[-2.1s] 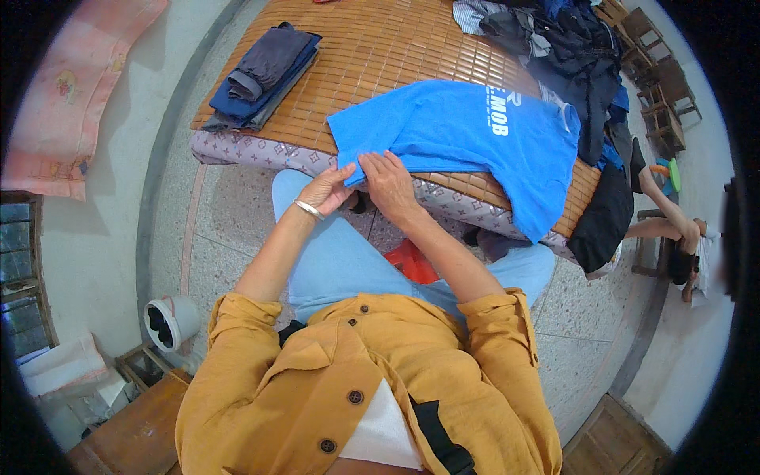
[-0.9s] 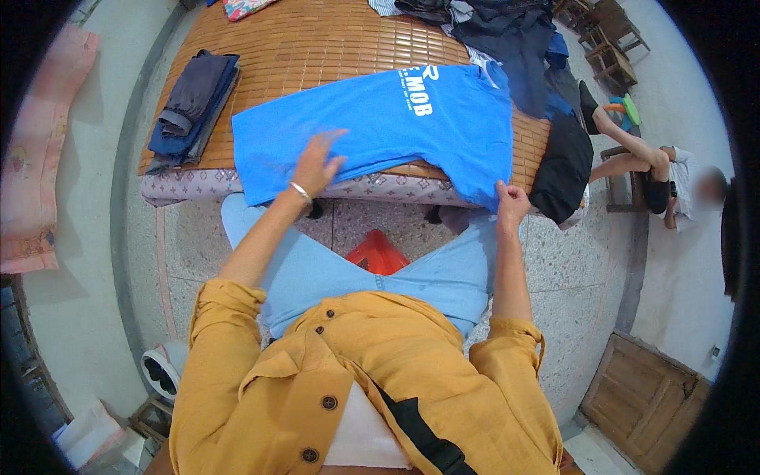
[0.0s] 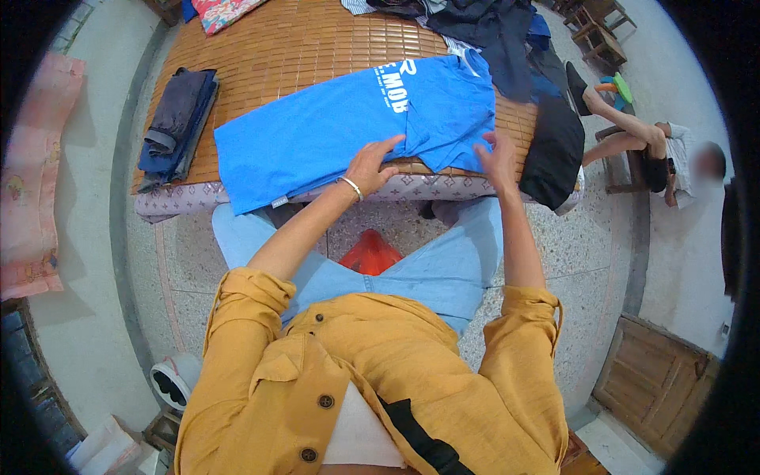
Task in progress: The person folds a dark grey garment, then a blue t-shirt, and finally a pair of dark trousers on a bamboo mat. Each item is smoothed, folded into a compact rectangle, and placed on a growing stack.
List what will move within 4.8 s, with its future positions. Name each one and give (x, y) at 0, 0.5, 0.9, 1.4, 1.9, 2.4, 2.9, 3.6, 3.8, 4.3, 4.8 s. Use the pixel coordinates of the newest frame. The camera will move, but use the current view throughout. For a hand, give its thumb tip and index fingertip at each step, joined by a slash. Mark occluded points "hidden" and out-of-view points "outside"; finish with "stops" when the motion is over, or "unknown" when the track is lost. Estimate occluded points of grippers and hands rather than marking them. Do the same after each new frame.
left hand: (394, 170)/(403, 136) (412, 171)/(427, 158) (439, 169)/(434, 160) (428, 174)/(429, 169) (418, 150)/(417, 131) (411, 165)/(423, 143) (409, 142)/(402, 124) (401, 159)/(415, 141) (396, 167)/(413, 149) (271, 206)/(281, 159) (252, 166)/(280, 145)
right hand: (477, 144)/(488, 132) (493, 172)/(493, 170) (485, 160)/(488, 158) (496, 176)/(497, 170) (490, 172)/(491, 172) (490, 175)/(496, 170) (486, 99)/(487, 90) (441, 139)/(449, 117) (449, 146)/(462, 127) (476, 125)/(497, 116) (491, 144)/(501, 143)

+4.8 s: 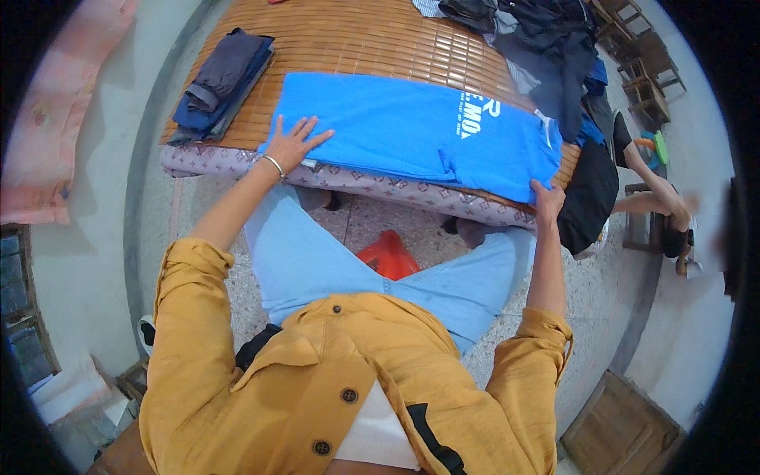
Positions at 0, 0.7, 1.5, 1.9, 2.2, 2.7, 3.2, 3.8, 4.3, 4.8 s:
blue t-shirt with white lettering: (422, 131) (415, 125) (375, 122) (378, 118) (374, 117) (372, 118) (366, 115) (384, 131) (375, 125) (376, 128)
left hand: (296, 145)/(330, 131) (476, 183)/(474, 156) (356, 119)/(368, 117) (381, 129)/(376, 110) (361, 126)/(360, 101) (359, 123)/(353, 99) (380, 155)/(377, 129) (368, 136)/(382, 116) (368, 173)/(372, 138) (367, 195)/(391, 172)
right hand: (533, 181)/(543, 182) (539, 169)/(538, 167) (393, 147)/(411, 126) (415, 150)/(433, 127) (404, 158)/(423, 132) (413, 115)/(431, 94) (441, 150)/(458, 132) (399, 208)/(395, 195) (429, 187)/(437, 149) (434, 196)/(427, 176)

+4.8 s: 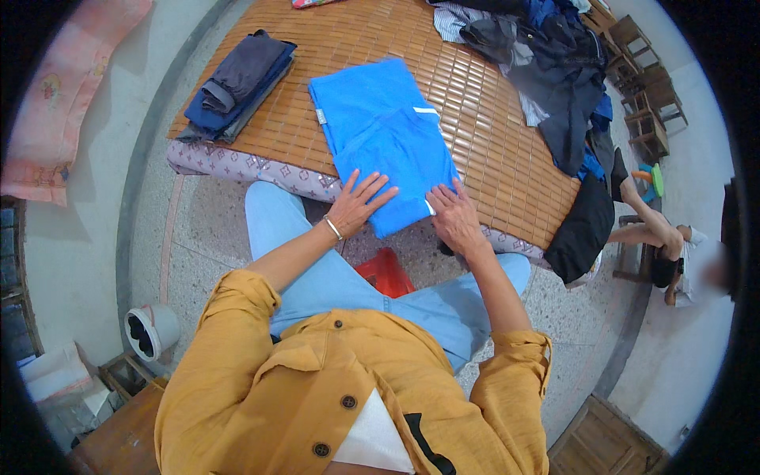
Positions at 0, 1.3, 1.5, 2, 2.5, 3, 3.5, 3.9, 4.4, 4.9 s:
blue t-shirt with white lettering: (384, 145) (395, 137) (394, 138) (389, 146) (386, 150) (387, 155) (385, 133) (386, 134) (377, 138) (364, 173)
left hand: (369, 210)/(395, 190) (373, 203)/(372, 164) (357, 204)/(383, 167) (343, 204)/(365, 174) (346, 208)/(358, 172) (345, 208)/(357, 180) (350, 133)/(340, 128) (351, 142)/(328, 121) (342, 151)/(317, 131) (367, 201)/(373, 198)
right hand: (435, 216)/(429, 196) (400, 198)/(409, 159) (414, 198)/(426, 151) (425, 207)/(426, 165) (429, 205)/(425, 168) (445, 197)/(438, 180) (430, 129)/(444, 116) (433, 132)/(444, 115) (418, 143)/(435, 139) (380, 209)/(380, 205)

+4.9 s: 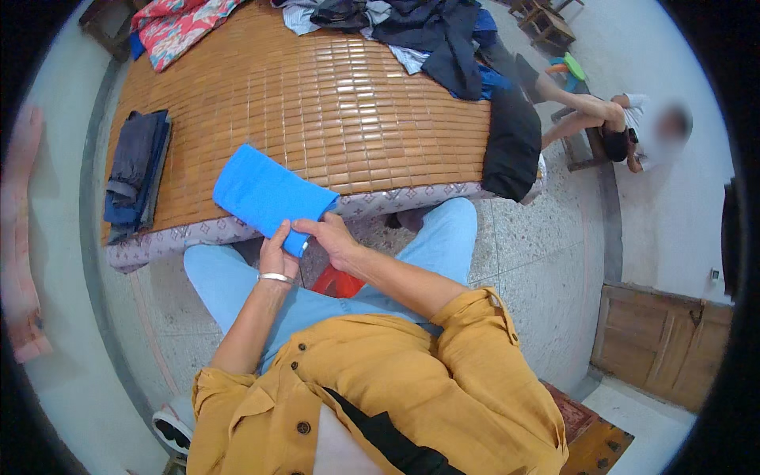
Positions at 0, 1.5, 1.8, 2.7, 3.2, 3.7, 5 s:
blue t-shirt with white lettering: (271, 196) (533, 147) (523, 144) (527, 148) (521, 141) stops
dark navy trousers: (439, 26) (439, 26) (439, 26) (439, 26) (439, 26) (424, 15) (345, 108)
left hand: (283, 221)/(290, 214) (312, 246)/(317, 240) (316, 245)/(321, 239) (286, 184)/(281, 160) (285, 186)/(281, 162) (287, 189)/(283, 164) (325, 222)/(316, 189)
right hand: (297, 222)/(299, 217) (520, 166)/(524, 158) (506, 169)/(511, 160) (505, 129)/(531, 118) (497, 124)/(509, 104) (457, 86)/(474, 77) (293, 317)/(305, 308)

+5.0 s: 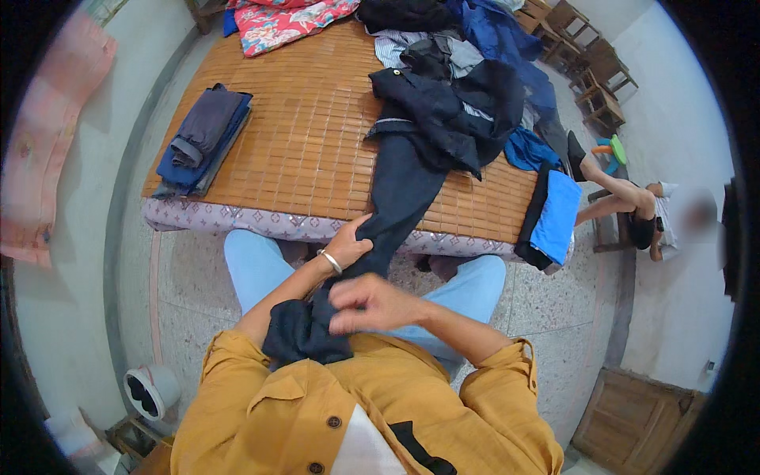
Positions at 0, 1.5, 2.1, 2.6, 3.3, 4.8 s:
dark navy trousers: (422, 148) (411, 181) (398, 191) (415, 197) (425, 193) (357, 161)
left hand: (374, 245)/(371, 213) (383, 208)/(389, 207) (421, 279)/(438, 255) (332, 216)/(307, 179) (349, 160)/(364, 151) (226, 187)/(238, 184)
right hand: (334, 317)/(346, 313) (392, 250)/(400, 231) (446, 211)/(450, 194) (483, 222)/(497, 213) (494, 143)/(492, 146) (401, 248)/(404, 232)

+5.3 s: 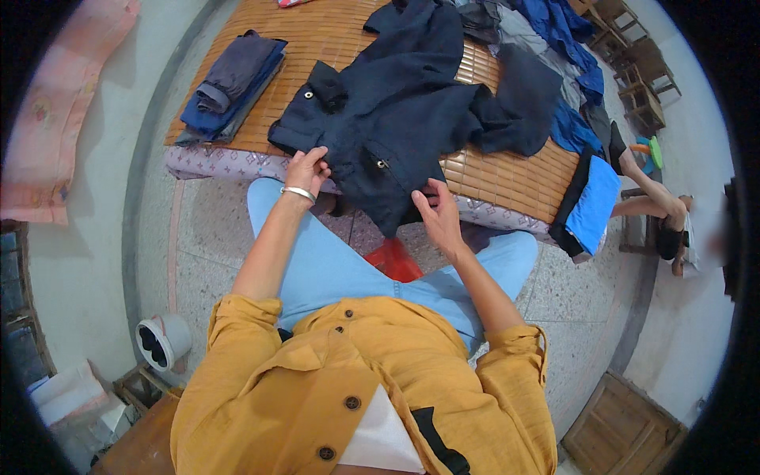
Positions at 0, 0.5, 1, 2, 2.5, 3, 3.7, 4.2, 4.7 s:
dark navy trousers: (398, 119) (396, 117) (397, 115) (375, 128) (378, 134) (349, 186) (342, 203) outside (398, 123)
left hand: (322, 148)/(315, 150) (367, 209)/(360, 185) (354, 174)/(349, 162) (258, 137)/(279, 127) (324, 196)/(326, 180) (230, 315)/(224, 265) (207, 306)/(210, 281) (221, 82)/(216, 61) (284, 249)/(294, 237)
right hand: (416, 194)/(423, 187) (415, 149)/(434, 126) (362, 170)/(358, 162) (430, 168)/(421, 160) (426, 169)/(448, 153) (432, 155)/(425, 159) (382, 191)/(375, 180) outside (481, 181)/(478, 175)

